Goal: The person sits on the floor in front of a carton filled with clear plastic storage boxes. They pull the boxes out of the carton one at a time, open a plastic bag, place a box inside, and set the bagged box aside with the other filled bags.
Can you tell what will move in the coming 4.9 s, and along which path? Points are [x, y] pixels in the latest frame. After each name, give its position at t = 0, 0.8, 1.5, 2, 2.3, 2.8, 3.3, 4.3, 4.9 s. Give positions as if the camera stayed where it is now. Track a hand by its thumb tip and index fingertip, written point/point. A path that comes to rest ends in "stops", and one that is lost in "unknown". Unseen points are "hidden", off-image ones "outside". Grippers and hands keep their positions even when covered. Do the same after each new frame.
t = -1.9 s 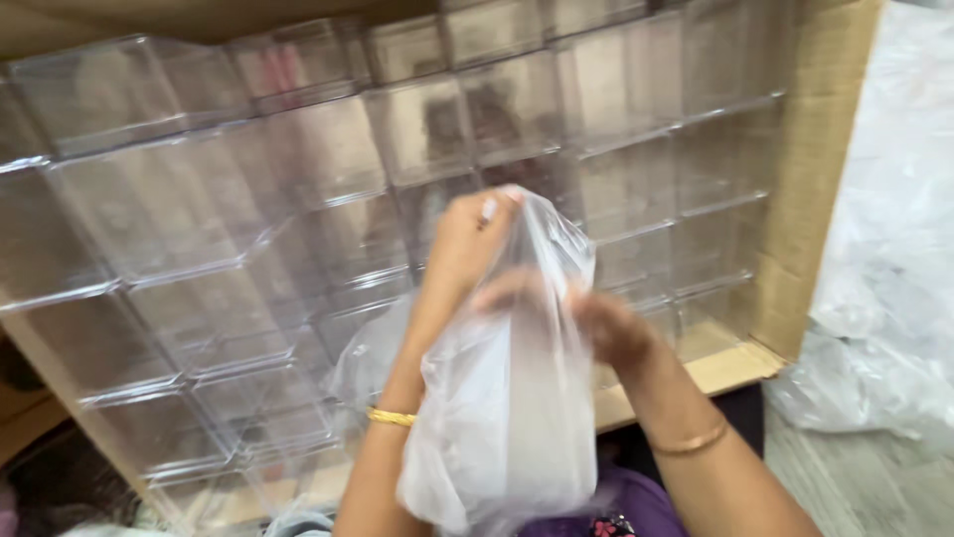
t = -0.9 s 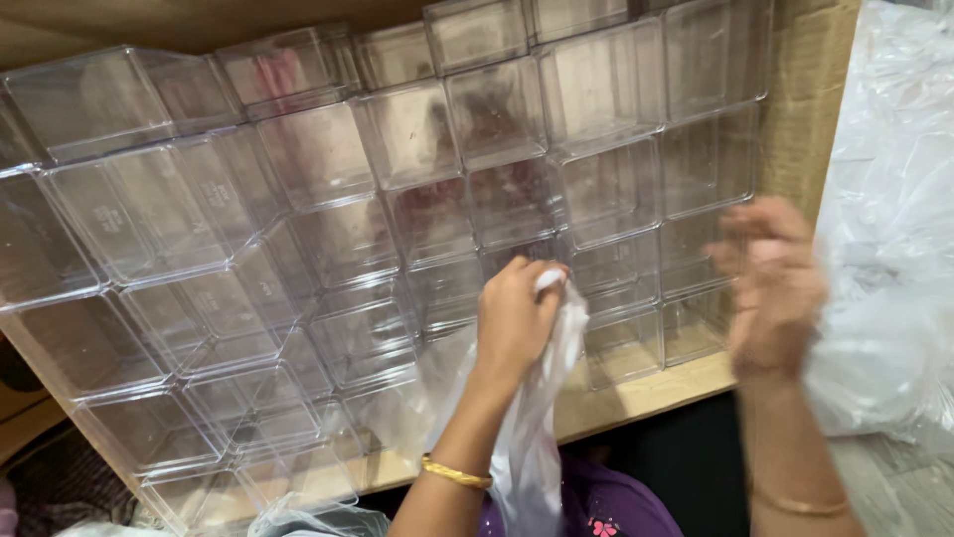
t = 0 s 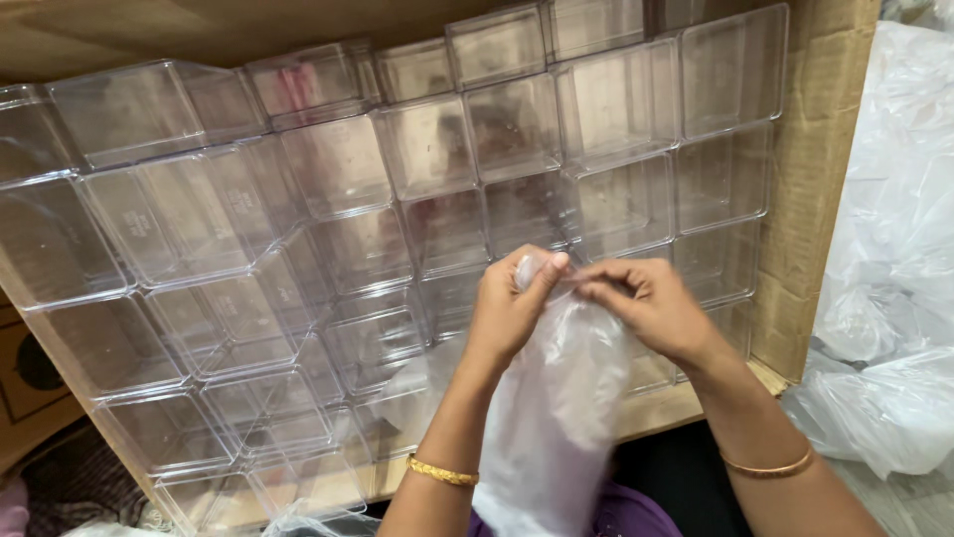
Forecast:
bunch of thin plastic bags: [514, 418] [430, 266] [509, 325] [471, 316] [580, 325] [497, 300] [498, 320] [428, 279] [427, 304]
clear plastic box: [619, 104] [627, 114] [640, 223] [623, 395] [925, 326] hidden hidden hidden hidden
thin plastic bag: [566, 373] [644, 205] [685, 246] [643, 357] [928, 303] hidden hidden hidden hidden
thin plastic bag: hidden hidden hidden hidden hidden hidden [613, 295] [577, 310] [590, 257]
left hand: [560, 257]/[557, 275] [556, 81]/[546, 66] [559, 138]/[554, 160] [677, 183]/[648, 193] [657, 202]/[646, 214] [678, 235]/[665, 226] [637, 192]/[625, 193] [577, 240]/[584, 245] [571, 185]/[574, 190]
right hand: [584, 285]/[571, 280] [688, 48]/[680, 32] [685, 163]/[669, 157] [725, 312]/[666, 292] outside/[948, 346] [862, 291]/[900, 264] [646, 254]/[637, 225] [750, 187]/[737, 186] [711, 159]/[713, 153]

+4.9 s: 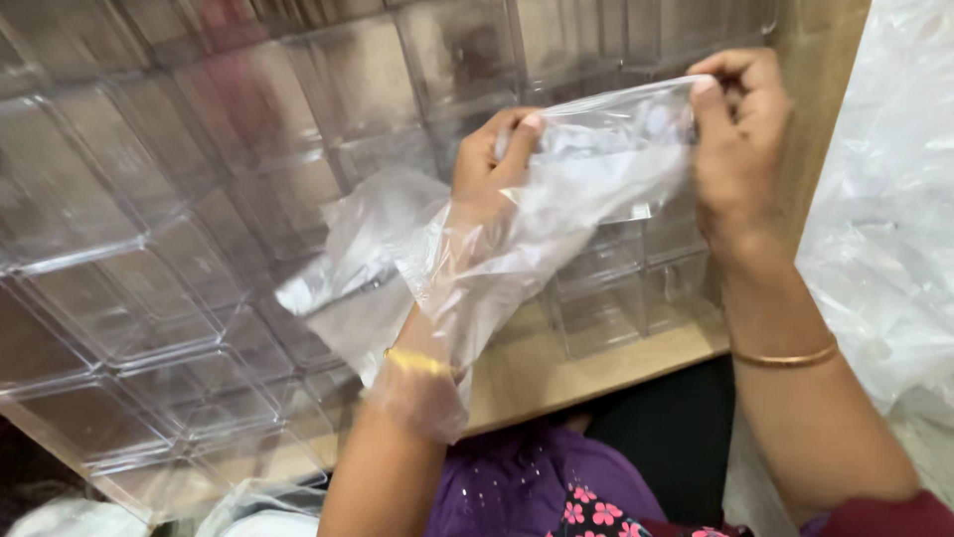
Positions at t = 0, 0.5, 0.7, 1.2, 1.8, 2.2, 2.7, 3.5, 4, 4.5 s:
bunch of thin plastic bags: [373, 268] [366, 298] [413, 303] [433, 348] [471, 362] [436, 369] [411, 346] [421, 369] [459, 352] [473, 350]
clear plastic box: [604, 149] [600, 247] [656, 355] [890, 290] hidden hidden hidden hidden hidden hidden
thin plastic bag: [552, 209] [583, 253] [670, 339] [890, 266] hidden hidden hidden hidden hidden hidden
clear plastic box: hidden hidden hidden [596, 232] [596, 232] [596, 232] [586, 235] [640, 262] [661, 410] [911, 242]
thin plastic bag: hidden hidden hidden hidden [580, 349] [552, 359] [546, 287] [647, 251] [675, 361] [909, 232]
left hand: [528, 125]/[533, 132] [549, 185]/[546, 181] [619, 186]/[609, 181] [613, 235]/[603, 237] [621, 262]/[631, 257] [581, 270]/[593, 299] [553, 229]/[533, 233] [555, 241]/[556, 246] [632, 238]/[607, 230] [588, 247]/[608, 255]
right hand: [686, 89]/[688, 82] [638, 208]/[636, 199] [679, 293]/[644, 276] [952, 314]/[935, 306] [637, 298]/[622, 288] [670, 291]/[656, 307] [655, 220]/[640, 186] [657, 281]/[656, 253] [736, 308]/[699, 282] [936, 246]/[939, 236]

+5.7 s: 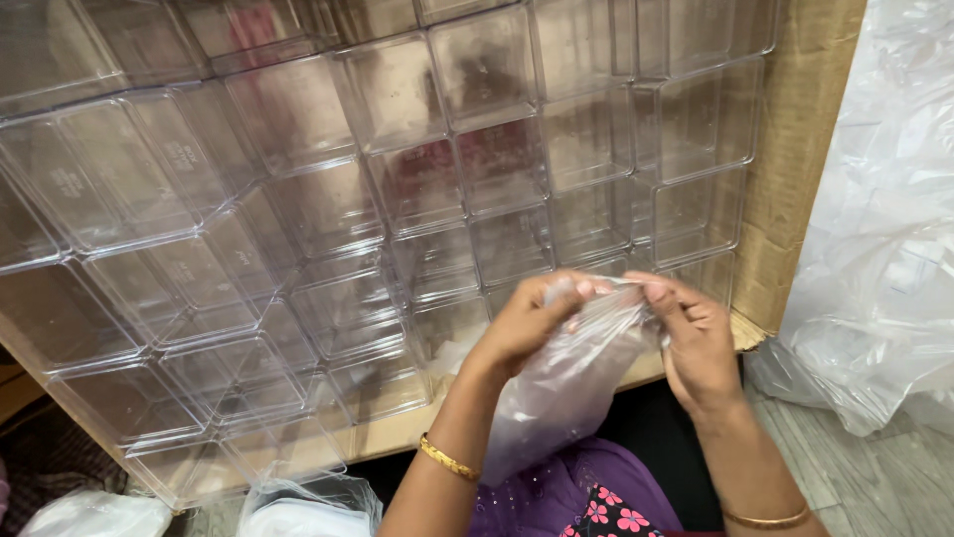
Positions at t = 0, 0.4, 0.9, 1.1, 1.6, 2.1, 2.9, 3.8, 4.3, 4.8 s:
bunch of thin plastic bags: [507, 395] [481, 379] [482, 350] [503, 343] [515, 332] [511, 360] [511, 365] [422, 364] [259, 361] [173, 356]
clear plastic box: [604, 291] [604, 291] [606, 321] [680, 336] [707, 339] [714, 390] hidden hidden hidden hidden
thin plastic bag: [574, 358] [615, 364] [610, 371] [669, 333] [700, 322] [695, 357] hidden hidden hidden hidden
thin plastic bag: hidden hidden hidden hidden hidden hidden hidden [449, 311] [285, 282] [139, 159]
left hand: [592, 293]/[601, 295] [581, 306]/[566, 317] [573, 287]/[575, 283] [631, 259]/[636, 265] [648, 217]/[642, 220] [662, 235]/[655, 240] [531, 183]/[565, 203] [404, 215]/[425, 237] [160, 196]/[151, 214] [28, 104]/[20, 112]
right hand: [654, 295]/[634, 287] [764, 330]/[738, 331] [683, 316]/[677, 291] [755, 280]/[730, 269] [714, 265]/[688, 254] [784, 281]/[762, 260] [761, 190]/[820, 146] [473, 207]/[466, 225] [345, 154]/[341, 152] [221, 64]/[155, 4]

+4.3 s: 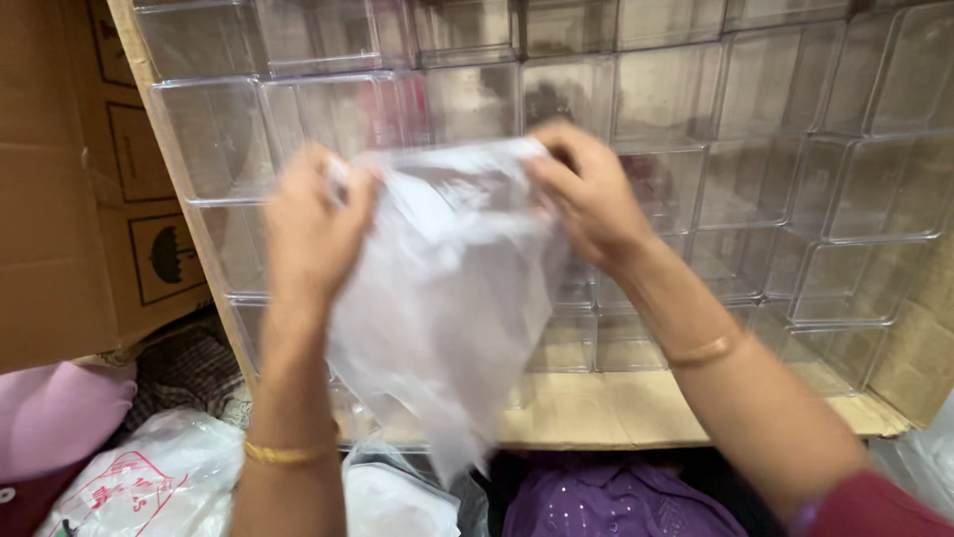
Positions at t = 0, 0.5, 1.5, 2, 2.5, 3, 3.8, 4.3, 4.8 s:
bunch of thin plastic bags: [402, 336] [323, 313] [172, 366] [210, 362] [250, 349] [344, 380] [208, 357] [141, 332] [85, 243]
clear plastic box: [320, 33] [326, 34] [374, 225] [494, 415] [576, 376] stops
thin plastic bag: [462, 268] [355, 131] [329, 211] [450, 374] [543, 371] stops
thin plastic bag: hidden hidden hidden hidden hidden [393, 304] [325, 330] [321, 233] [283, 146]
left hand: [361, 168]/[348, 182] [279, 71]/[268, 76] [250, 97]/[276, 87] [416, 133]/[407, 144] [370, 136]/[426, 163] [376, 194]/[382, 170] [378, 197]/[392, 188] [268, 260]/[270, 202] [185, 148]/[230, 97]
right hand: [534, 160]/[530, 157] [434, 60]/[399, 1] [415, 48]/[404, 52] [466, 320]/[476, 323] [540, 291]/[536, 267] [435, 209]/[420, 211] [456, 156]/[451, 154] [489, 146]/[488, 191] [415, 91]/[370, 51]

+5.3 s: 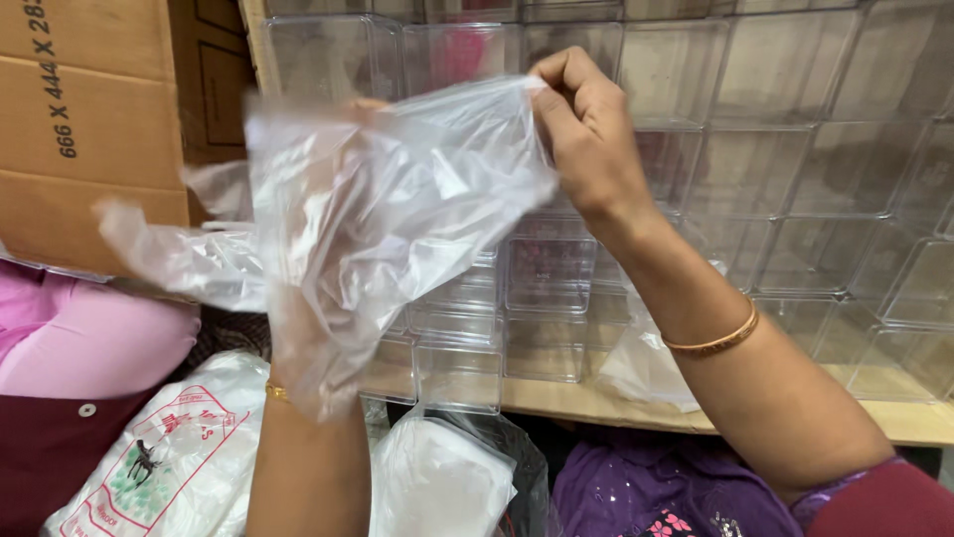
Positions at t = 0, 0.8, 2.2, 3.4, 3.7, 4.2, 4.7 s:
bunch of thin plastic bags: [209, 254] [289, 293] [406, 338] [378, 373] [326, 334] hidden hidden
clear plastic box: [440, 172] [669, 359] [789, 353] stops
thin plastic bag: [402, 201] [659, 311] [821, 335] stops
clear plastic box: [449, 197] [449, 197] [449, 197] [485, 297] [542, 402] [755, 280] [764, 277]
thin plastic bag: hidden hidden [504, 289] [494, 330] [535, 365] [753, 249] [765, 235]
left hand: [407, 243]/[376, 168] [542, 179]/[538, 172] [394, 212]/[400, 236] [417, 213]/[415, 238] [491, 139]/[472, 172] [454, 160]/[487, 172] [463, 201]/[468, 185]
right hand: [536, 91]/[533, 101] [688, 276]/[646, 304] [615, 212]/[606, 241] [524, 197]/[492, 218] [562, 257]/[537, 272] [696, 204]/[697, 171] [509, 235]/[496, 241]

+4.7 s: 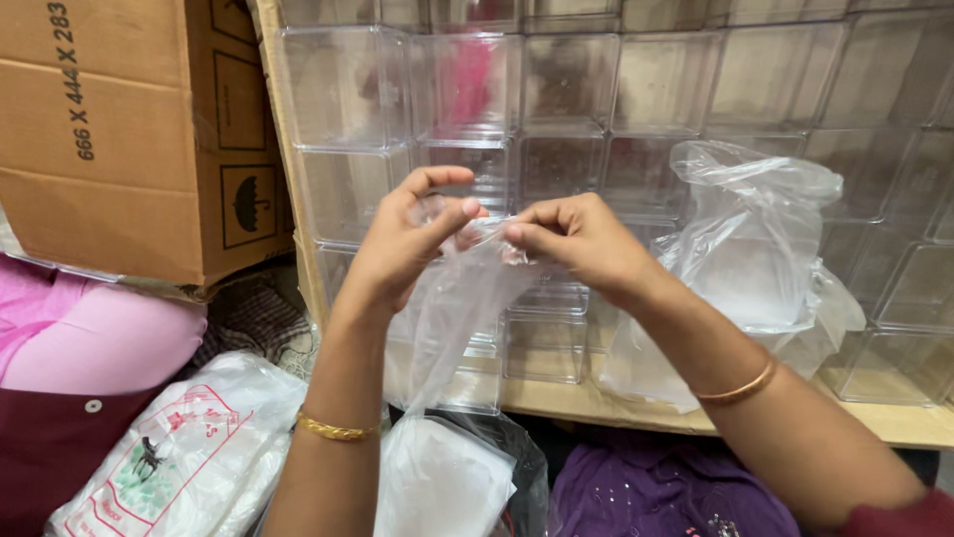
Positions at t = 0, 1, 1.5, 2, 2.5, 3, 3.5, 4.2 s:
clear plastic box: [775, 355] [775, 355] [775, 355] [775, 355] [775, 355] [775, 355] [777, 356] [750, 360]
thin plastic bag: [797, 340] [797, 340] [797, 340] [797, 340] [797, 340] [774, 319] [767, 341] [739, 345]
thin plastic bag: [748, 239] [748, 239] [748, 239] [748, 239] [786, 214] [772, 168] [634, 254] [732, 274]
clear plastic box: [455, 283] [459, 286] [552, 240] [601, 376] [703, 400] [698, 314] [647, 417] [691, 422]
thin plastic bag: [447, 313] [483, 382] [583, 285] [589, 326] [702, 364] [662, 292] [613, 374] [655, 386]
left hand: [463, 198]/[468, 184] [408, 271]/[416, 245] [462, 153]/[473, 158] [583, 136]/[585, 144] [743, 235]/[741, 229] [703, 186]/[728, 170] [596, 232]/[617, 211] [663, 274]/[674, 257]
right hand: [508, 232]/[496, 239] [521, 278]/[492, 243] [577, 140]/[559, 139] [613, 286]/[587, 299] [783, 368]/[776, 348] [780, 284]/[770, 254] [716, 311]/[712, 312] [666, 332]/[680, 323]

